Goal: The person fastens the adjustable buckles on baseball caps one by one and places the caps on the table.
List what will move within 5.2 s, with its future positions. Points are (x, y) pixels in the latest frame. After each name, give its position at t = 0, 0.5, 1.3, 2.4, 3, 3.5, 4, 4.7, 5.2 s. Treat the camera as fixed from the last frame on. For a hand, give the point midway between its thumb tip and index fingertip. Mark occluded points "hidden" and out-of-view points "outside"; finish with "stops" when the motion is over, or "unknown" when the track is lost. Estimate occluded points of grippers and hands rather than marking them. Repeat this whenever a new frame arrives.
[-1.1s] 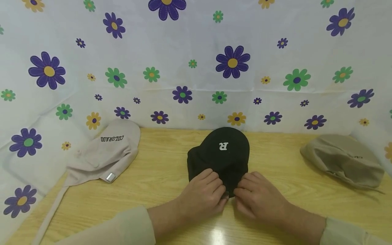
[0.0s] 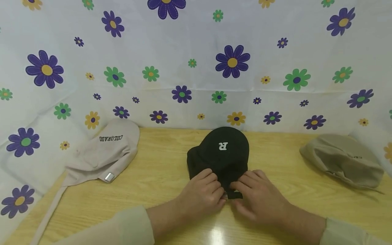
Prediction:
right hand: (224, 190) (222, 192) (223, 191) (230, 193) (232, 193) (229, 190) (221, 192) stops

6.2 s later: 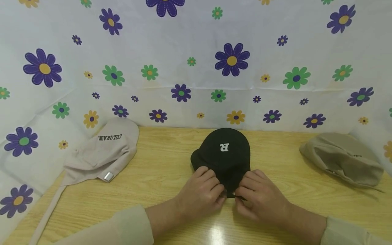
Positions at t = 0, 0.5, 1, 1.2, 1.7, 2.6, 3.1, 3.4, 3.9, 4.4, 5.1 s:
right hand: (229, 192) (224, 190) (225, 190) (226, 189) (228, 190) (231, 191) (227, 190) (224, 192) (226, 191) (226, 190) (221, 189)

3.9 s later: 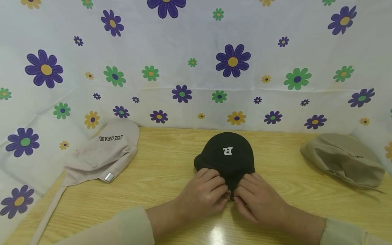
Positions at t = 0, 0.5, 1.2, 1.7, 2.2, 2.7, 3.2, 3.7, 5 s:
left hand: (218, 186) (214, 188) (217, 189) (219, 188) (219, 187) (217, 186) (218, 186) (217, 186) (221, 175)

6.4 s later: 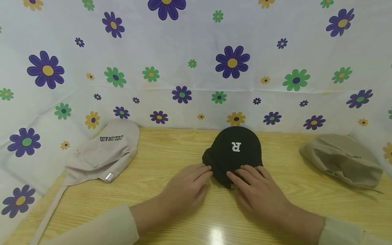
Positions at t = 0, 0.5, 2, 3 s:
black baseball cap with white R: (233, 155) (238, 156) (281, 156) (282, 156)
pale pink Colorado baseball cap: (105, 154) (105, 154) (107, 151) (118, 154)
left hand: (203, 175) (168, 171) (123, 161) (136, 160)
right hand: (224, 179) (229, 178) (274, 177) (274, 173)

